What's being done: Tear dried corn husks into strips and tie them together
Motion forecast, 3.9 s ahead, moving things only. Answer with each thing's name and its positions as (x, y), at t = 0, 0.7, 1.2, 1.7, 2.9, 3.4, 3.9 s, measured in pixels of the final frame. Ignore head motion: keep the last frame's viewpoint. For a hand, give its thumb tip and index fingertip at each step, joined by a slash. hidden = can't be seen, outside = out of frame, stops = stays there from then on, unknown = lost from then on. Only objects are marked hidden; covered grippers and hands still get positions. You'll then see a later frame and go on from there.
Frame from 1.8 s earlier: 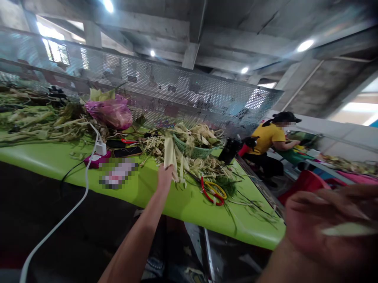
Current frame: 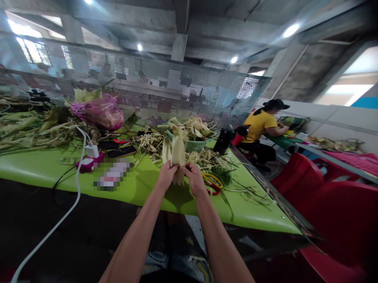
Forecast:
dried corn husk strips: (178, 153) (172, 155) (176, 152) (181, 153) (168, 160) (176, 150) (175, 164)
left hand: (181, 165)/(179, 164) (169, 164)/(167, 162) (178, 163)/(177, 163) (180, 165)/(179, 165) (171, 162)/(169, 161) (173, 161)/(173, 163) (178, 163)/(176, 162)

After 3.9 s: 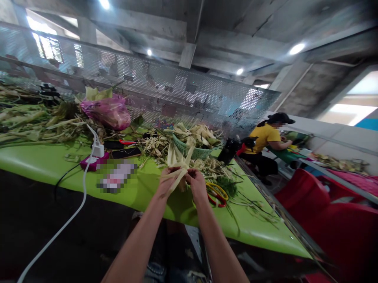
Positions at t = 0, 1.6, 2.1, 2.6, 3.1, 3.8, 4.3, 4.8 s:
dried corn husk strips: (181, 171) (171, 161) (183, 166) (174, 162) (173, 164) (200, 175) (198, 173) (196, 173)
left hand: (185, 170)/(182, 168) (175, 168)/(173, 168) (182, 169)/(181, 169) (180, 165)/(186, 168) (179, 163)/(188, 166) (199, 180)/(198, 180) (197, 177)/(195, 189) (196, 178)/(196, 187)

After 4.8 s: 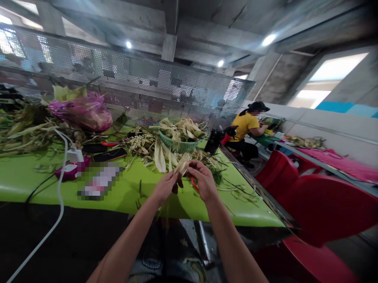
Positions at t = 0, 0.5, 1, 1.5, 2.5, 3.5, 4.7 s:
dried corn husk strips: (181, 167) (182, 170) (182, 172) (182, 173) (182, 173) (180, 182) (178, 192)
left hand: (181, 172)/(183, 180) (182, 172)/(186, 179) (185, 174)/(187, 181) (184, 171)/(185, 175) (185, 171)/(186, 175) (184, 171)/(185, 173) (186, 176)/(191, 178)

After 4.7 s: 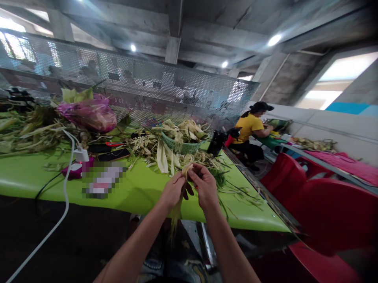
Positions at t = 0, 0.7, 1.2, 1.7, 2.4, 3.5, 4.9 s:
dried corn husk strips: (180, 193) (177, 193) (179, 199) (169, 212) (160, 217) (159, 205) (167, 205)
left hand: (187, 177)/(192, 179) (183, 169)/(186, 174) (187, 171)/(192, 176) unknown
right hand: (190, 170)/(191, 165) (192, 172)/(194, 168) (188, 172)/(190, 169) (189, 173)/(190, 169) (190, 178)/(191, 177) (204, 172)/(202, 172) (197, 189)/(190, 177)

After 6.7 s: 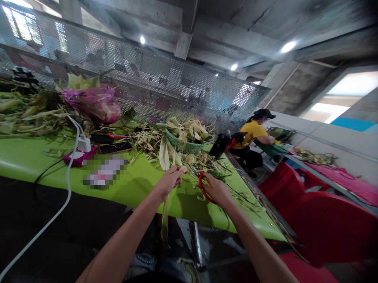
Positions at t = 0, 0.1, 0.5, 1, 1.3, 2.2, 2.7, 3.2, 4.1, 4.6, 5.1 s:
dried corn husk strips: (166, 200) (165, 202) (161, 209) (185, 172) (187, 169) (178, 171) (177, 169) (189, 166) (195, 167) (192, 152) (188, 154)
right hand: (200, 184)/(201, 177) (203, 183)/(202, 174) (191, 176)/(186, 173) (208, 175)/(207, 177) (213, 175)/(213, 176) (205, 179)/(204, 179) (207, 178)/(206, 179) (212, 178)/(211, 178) (215, 176)/(214, 176) (207, 149)/(205, 150) (204, 149)/(202, 149)

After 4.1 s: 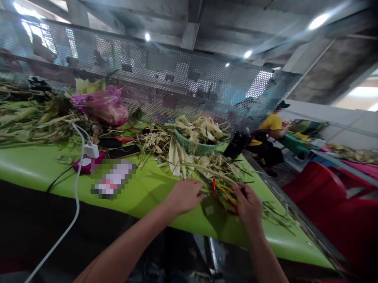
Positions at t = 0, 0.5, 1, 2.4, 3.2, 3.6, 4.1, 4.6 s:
dried corn husk strips: (210, 172) (206, 157) (201, 158) (208, 158) (207, 156) (207, 158) (206, 160) (210, 162)
left hand: (208, 196)/(207, 190) (197, 161)/(194, 169) (196, 167)/(190, 171) (194, 164)/(193, 175) (195, 163)/(194, 174) (197, 165)/(195, 176) (193, 161)/(193, 172) (175, 149)/(169, 146)
right hand: (235, 184)/(233, 184) (224, 154)/(222, 154) (220, 153)/(218, 153) (222, 154)/(219, 151) (223, 153)/(221, 150) (220, 154)/(220, 151) (220, 153)/(221, 155) (229, 153)/(231, 152)

